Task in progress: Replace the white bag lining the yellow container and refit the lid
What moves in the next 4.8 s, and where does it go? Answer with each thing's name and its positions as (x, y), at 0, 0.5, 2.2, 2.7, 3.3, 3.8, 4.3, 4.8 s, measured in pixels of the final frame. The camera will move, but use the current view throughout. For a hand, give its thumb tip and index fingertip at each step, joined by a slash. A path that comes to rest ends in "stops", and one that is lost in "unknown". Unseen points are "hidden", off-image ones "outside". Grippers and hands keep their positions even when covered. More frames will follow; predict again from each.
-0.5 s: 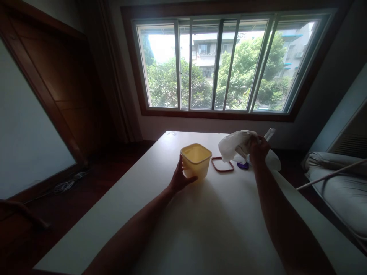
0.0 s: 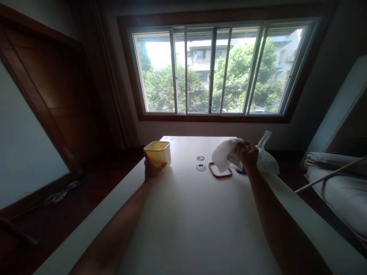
crumpled white plastic bag: (227, 154) (221, 157) (148, 180) (150, 179) (147, 177) stops
white plastic bag with handles: (265, 160) (265, 160) (265, 160) (265, 160) (265, 160) (265, 160) (239, 141) (196, 130)
red square lid rim: (220, 170) (220, 170) hidden (218, 172) (199, 172) (187, 186) (190, 181) (183, 177)
left hand: (167, 162)/(148, 152) (172, 162)/(155, 150) (163, 184)/(153, 174) (165, 187)/(155, 175) (175, 183)/(170, 169) (182, 186)/(182, 178) (195, 176)/(198, 175) (200, 143)/(198, 146)
right hand: (240, 142)/(240, 143) (230, 146)/(230, 146) unknown

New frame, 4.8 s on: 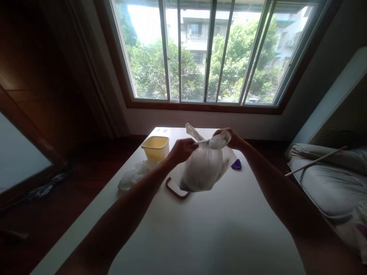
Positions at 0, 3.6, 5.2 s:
yellow plastic container: (156, 149) (156, 149) (169, 159)
white plastic bag with handles: (205, 164) (164, 141) (168, 153)
left hand: (198, 146)/(196, 149) (156, 147)/(153, 149) (155, 145)/(161, 151)
right hand: (214, 142)/(213, 142) (170, 149)/(168, 146) (181, 142)/(176, 148)

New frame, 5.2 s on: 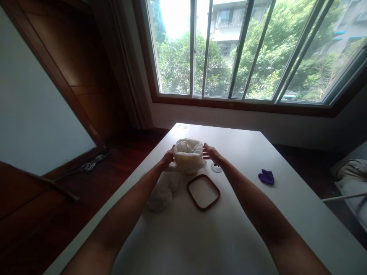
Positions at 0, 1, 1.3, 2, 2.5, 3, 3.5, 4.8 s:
yellow plastic container: (189, 160) (179, 144) stops
crumpled white plastic bag: (163, 192) (163, 192) (160, 187) (148, 168) (150, 163) (151, 169) stops
white plastic bag with handles: (189, 154) (179, 139) stops
red square lid rim: (204, 192) (204, 192) (203, 193) (180, 169) (177, 165) stops
right hand: (204, 143)/(198, 149) (182, 150)/(187, 140) (201, 178)/(204, 170) (189, 170)/(189, 164) (185, 172)/(183, 167) (223, 193)/(220, 188) (255, 199)/(255, 196) (233, 200)/(238, 208)

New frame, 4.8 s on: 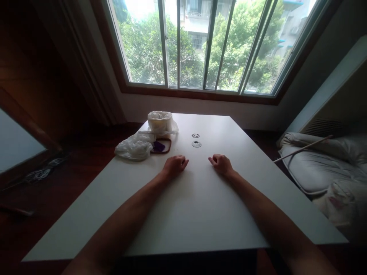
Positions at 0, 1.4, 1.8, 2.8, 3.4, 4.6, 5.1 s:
yellow plastic container: (161, 124) (161, 124) (161, 124) (162, 123) (169, 124) (199, 140) (203, 143)
white plastic bag with handles: (162, 122) (162, 122) (162, 122) (165, 122) (171, 123) (198, 139) (202, 142)
left hand: (188, 161)/(183, 165) (186, 164)/(181, 169) (186, 165)/(181, 169) (170, 122)/(166, 122) (176, 119)/(170, 120) (194, 137)/(191, 136) (198, 141)/(195, 138)
right hand: (209, 158)/(213, 163) (215, 163)/(215, 164) (214, 164)/(214, 164) (214, 156)/(214, 158) (214, 157)/(214, 158) (217, 157)/(217, 159) (221, 156)/(219, 156)

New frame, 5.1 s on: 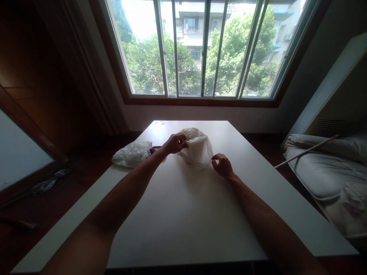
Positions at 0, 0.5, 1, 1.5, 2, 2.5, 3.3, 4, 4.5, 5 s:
left hand: (188, 146)/(186, 143) (188, 147)/(186, 141) (182, 140)/(177, 133) (193, 146)/(185, 134) (193, 146)/(189, 137) (190, 147)/(187, 140) (192, 148)/(187, 137) (186, 139)/(184, 133) (174, 138)/(175, 141) (171, 152)/(169, 152)
right hand: (214, 160)/(212, 161) (214, 159)/(212, 160) (214, 148)/(213, 148) (204, 135)/(204, 134) (204, 136)/(203, 137) (204, 136)/(204, 138) (206, 137)/(206, 135) stops

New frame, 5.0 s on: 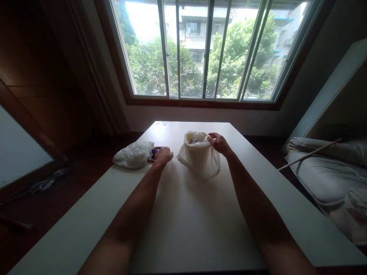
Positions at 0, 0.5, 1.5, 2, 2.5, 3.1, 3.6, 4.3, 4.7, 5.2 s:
white plastic bag with handles: (198, 153) (199, 153) (199, 153) (198, 152) (199, 153) (198, 150) (197, 143) (198, 145) (200, 143) (201, 138)
left hand: (174, 153)/(171, 153) (176, 146)/(174, 147) (186, 139)/(185, 138) (182, 135)/(182, 133) (185, 150)/(184, 152) (178, 149)/(179, 145) (173, 135)/(172, 130) (186, 140)/(189, 130) (196, 139)/(196, 127) (196, 124)/(194, 124)
right hand: (208, 137)/(208, 135) (208, 138)/(207, 135) (212, 137)/(210, 134) (212, 135)/(211, 131) (212, 143)/(214, 153) (217, 143)/(215, 140) (222, 132)/(220, 129) (209, 138)/(203, 126) (202, 134)/(196, 124) (202, 133)/(201, 117)

